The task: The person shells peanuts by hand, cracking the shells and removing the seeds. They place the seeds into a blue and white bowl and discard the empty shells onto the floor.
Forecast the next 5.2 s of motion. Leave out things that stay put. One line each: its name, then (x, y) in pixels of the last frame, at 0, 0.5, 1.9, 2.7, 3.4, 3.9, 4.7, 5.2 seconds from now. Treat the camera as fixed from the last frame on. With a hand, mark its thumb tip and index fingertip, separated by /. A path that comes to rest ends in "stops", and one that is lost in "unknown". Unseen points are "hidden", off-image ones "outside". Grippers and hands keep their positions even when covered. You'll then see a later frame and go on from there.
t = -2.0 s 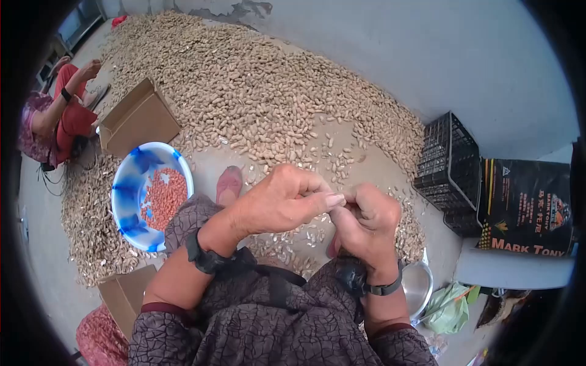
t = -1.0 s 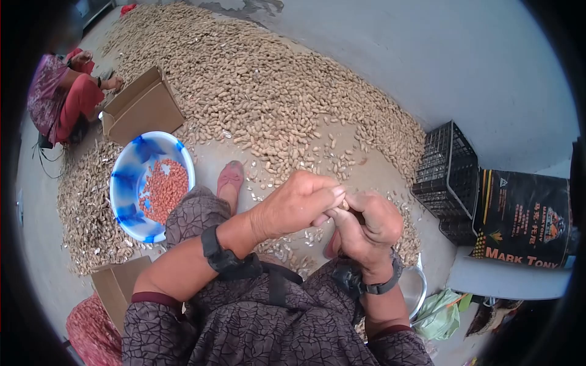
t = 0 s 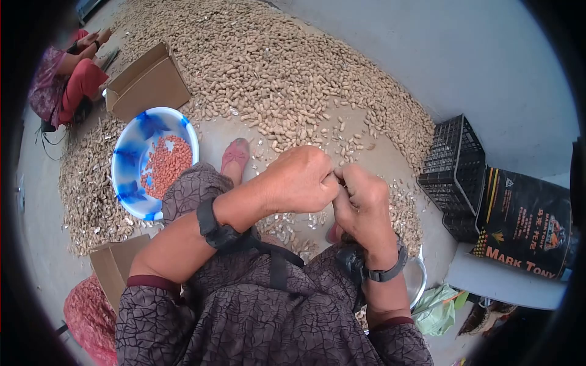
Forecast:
peanut pod: (339, 179) hidden hidden (347, 184) (350, 182) (353, 175) (345, 174) (342, 172)
left hand: (323, 180)/(313, 180) (322, 174)/(310, 184) (329, 189)/(326, 198) (341, 161)/(342, 187) (347, 177)/(348, 187) (353, 166)/(355, 184) (344, 158)/(347, 177) (332, 170)/(346, 179)
right hand: (340, 187)/(342, 180) (336, 181)/(337, 180) (338, 196)/(339, 195) (344, 192)/(349, 185) (350, 186)/(349, 175) (356, 176)/(350, 169) (355, 174)/(351, 171) (351, 171)/(346, 167)

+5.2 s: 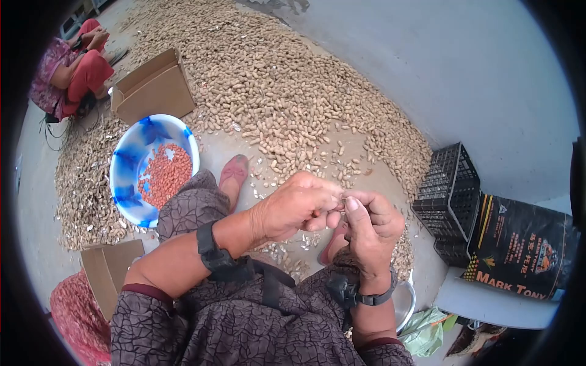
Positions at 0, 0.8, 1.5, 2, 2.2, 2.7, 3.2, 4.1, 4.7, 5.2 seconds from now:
peanut pod: hidden hidden (345, 202) (346, 183) (356, 194) (362, 196) (360, 177) (344, 166) (355, 175) (366, 182)
left hand: (334, 200)/(346, 209) (327, 176)/(334, 190) (347, 187)/(348, 189) (345, 185)/(354, 196) (351, 194)/(361, 200) (358, 197)/(366, 204) (356, 172)/(369, 173) (337, 149)/(356, 159) (354, 164)/(355, 177) (343, 155)/(360, 176)
right hand: (351, 202)/(347, 197) (362, 196)/(342, 210) (353, 195)/(352, 195) (355, 195)/(356, 174) (348, 202)/(338, 177) (355, 197)/(338, 175) (370, 182)/(359, 170) (369, 171)/(359, 173) (353, 184)/(358, 181) (364, 191)/(370, 182)

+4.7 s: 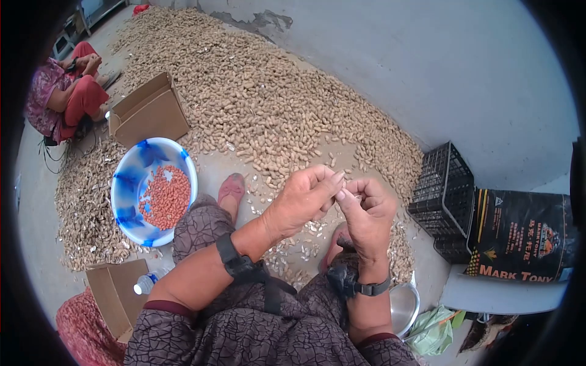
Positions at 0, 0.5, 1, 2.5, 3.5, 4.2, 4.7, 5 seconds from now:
handful of red peanut seeds: hidden (320, 202) hidden hidden hidden (267, 173) hidden hidden
left hand: (338, 174)/(341, 186) (328, 167)/(345, 184) (340, 178)/(350, 184) (334, 187)/(335, 201) (326, 194)/(335, 195) (275, 147)/(288, 161) (280, 148)/(284, 168) (278, 148)/(282, 169)
right hand: (339, 193)/(343, 190) (349, 198)/(354, 189) (359, 189)/(357, 187) (343, 195)/(346, 191) (333, 189)/(334, 184) (301, 209)/(304, 208) (304, 203)/(300, 208) (290, 201)/(295, 203)

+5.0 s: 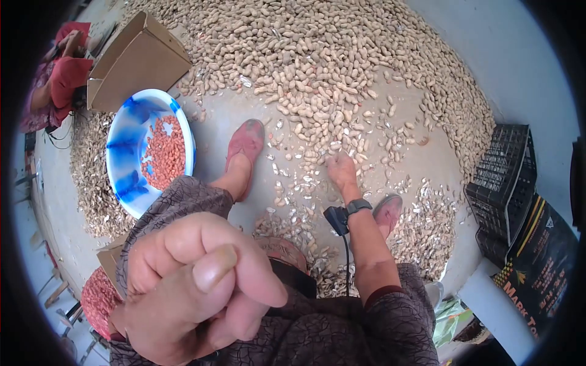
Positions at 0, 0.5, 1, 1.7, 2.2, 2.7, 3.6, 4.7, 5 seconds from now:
handful of unshelled peanuts: (344, 176) (338, 178) (332, 180) (327, 178) (320, 176) (318, 258) hidden hidden hidden
left hand: (224, 257)/(255, 291) (196, 270)/(230, 297) (173, 279)/(204, 301) (189, 258)/(215, 285) (62, 133)/(82, 136) (112, 127)/(117, 137) outside/(454, 329) outside/(435, 348) (425, 365)/(473, 313)
right hand: (326, 158)/(334, 159) (314, 170)/(323, 161) (332, 166)/(328, 165) (302, 165)/(313, 162) (312, 152)/(305, 151) (318, 241)/(320, 248) (476, 304)/(478, 260) (421, 365)/(407, 336) (450, 359)/(415, 332)

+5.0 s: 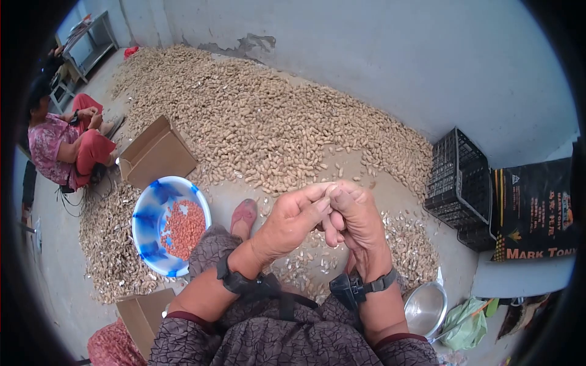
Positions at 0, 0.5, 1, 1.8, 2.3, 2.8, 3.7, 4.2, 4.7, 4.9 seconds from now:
peanut pod: (330, 194) (330, 185) (333, 186) (322, 187) (328, 195) (318, 191) (326, 179) (330, 189) (330, 190) (332, 197)
left hand: (330, 204)/(346, 189) (325, 189)/(337, 173) (330, 185)/(340, 176) (315, 177)/(328, 175) (328, 181)/(328, 194) (314, 176)/(322, 183) (309, 170)/(332, 177) (308, 168)/(329, 181) (321, 178)/(327, 182) (332, 188)/(329, 190)
right hand: (331, 192)/(320, 198) (335, 184)/(332, 189) (340, 176)/(338, 185) (333, 183)/(327, 184) (338, 185)/(332, 190) (329, 187)/(323, 191) (334, 185)/(330, 186) (335, 191)/(334, 203) (342, 189)/(338, 191) (333, 200)/(333, 201)

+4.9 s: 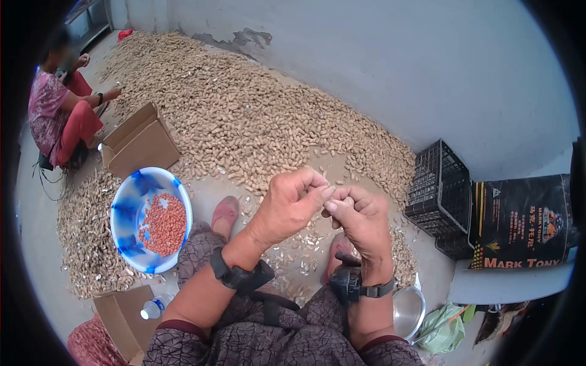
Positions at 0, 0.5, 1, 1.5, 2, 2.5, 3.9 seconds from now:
handful of unshelled peanuts: hidden hidden (357, 224) (350, 224) (344, 224) hidden hidden
peanut pod: (329, 199) (332, 203) (349, 195) (320, 202) hidden hidden hidden
peanut pod: hidden hidden hidden hidden hidden (316, 191) (328, 196)
left hand: (329, 191)/(325, 192) (330, 197)/(327, 201) (298, 182)/(307, 194) (301, 171)/(319, 204) (326, 198)/(336, 193) (308, 180)/(319, 192) (326, 194)/(338, 197)
right hand: (329, 202)/(329, 204) (333, 207)/(332, 210) (355, 195)/(340, 190) (325, 210)/(324, 202) (345, 181)/(321, 190) (323, 191)/(313, 189) (320, 200)/(311, 181)

